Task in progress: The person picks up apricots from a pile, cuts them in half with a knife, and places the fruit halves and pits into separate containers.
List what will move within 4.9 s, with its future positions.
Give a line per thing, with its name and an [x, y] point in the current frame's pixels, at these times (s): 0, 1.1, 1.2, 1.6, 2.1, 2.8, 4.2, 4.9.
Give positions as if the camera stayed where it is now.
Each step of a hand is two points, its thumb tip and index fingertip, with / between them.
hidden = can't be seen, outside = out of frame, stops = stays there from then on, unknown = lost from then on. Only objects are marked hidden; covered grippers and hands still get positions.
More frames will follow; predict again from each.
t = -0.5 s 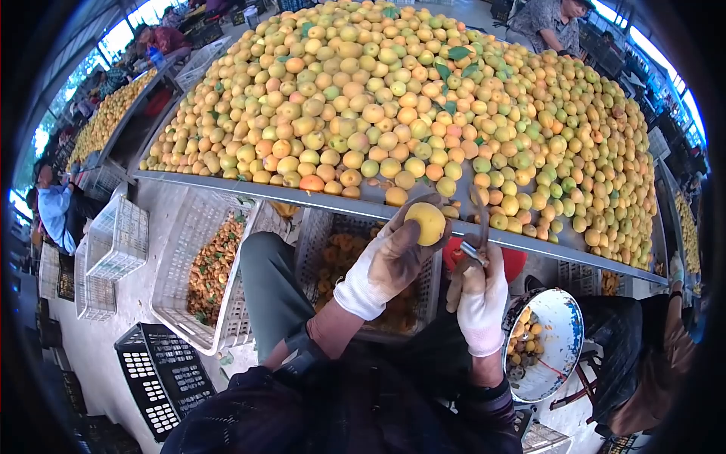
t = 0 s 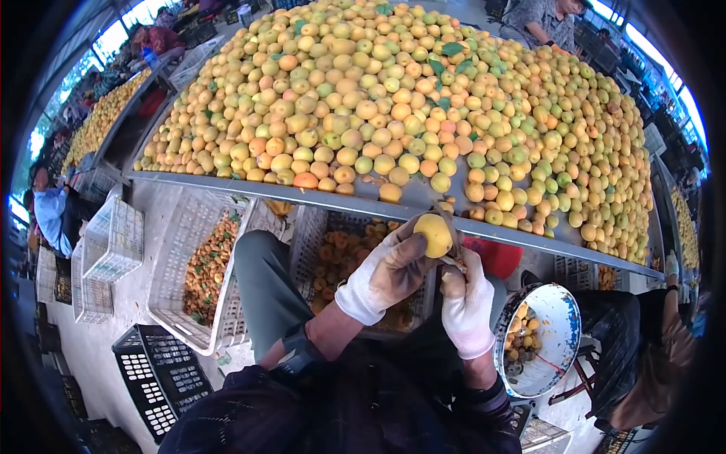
curved knife with red handle: [457, 250] [453, 259] [454, 261] [454, 272] [548, 242] [515, 205] [490, 206] [425, 189]
yellow apricot: [432, 235] [446, 244] [447, 247] [447, 254] [441, 254] [437, 262] [412, 230] [403, 200]
left hand: [410, 236]/[441, 217] [445, 259]/[454, 231] [439, 251]/[453, 229] [446, 270]/[456, 246] [432, 249]/[448, 246] [424, 238]/[449, 250] [398, 208]/[420, 225] [393, 202]/[395, 203]
right hand: [446, 269]/[451, 251] [444, 273]/[436, 266] [457, 271]/[441, 264] [449, 279]/[442, 270] [559, 246]/[523, 246] [500, 204]/[485, 192] [484, 178]/[464, 182] [405, 195]/[416, 186]

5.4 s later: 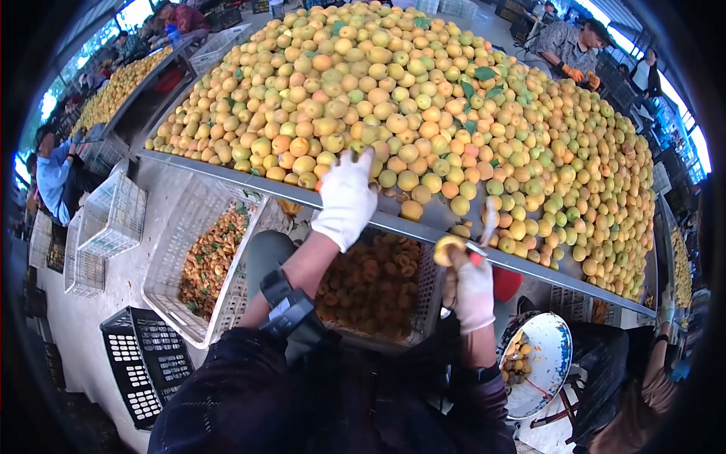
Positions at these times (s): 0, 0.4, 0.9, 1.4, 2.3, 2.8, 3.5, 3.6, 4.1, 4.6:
curved knife with red handle: [482, 242] [487, 259] [498, 247] [499, 259] [473, 276] [462, 287] [466, 304] [471, 301] [545, 259] [530, 242]
yellow apricot: hidden hidden [472, 234] [454, 235] [459, 258] [461, 272] [447, 293] [451, 290] [447, 290] [442, 286]
left hand: [369, 182]/[369, 156] [433, 191]/[431, 169] [462, 238]/[475, 217] [441, 231]/[458, 217] [444, 248]/[465, 246] [455, 277]/[466, 255] [446, 312]/[454, 285] [447, 314]/[460, 289] [441, 264]/[458, 276] [447, 275]/[462, 269]
right hand: [452, 249]/[452, 257] [459, 270]/[457, 263] [462, 253]/[476, 225] [484, 278]/[475, 265] [461, 291]/[464, 272] [460, 295]/[456, 287] [462, 318]/[463, 314] [465, 315]/[463, 309] [551, 257]/[530, 239] [540, 241]/[519, 224]

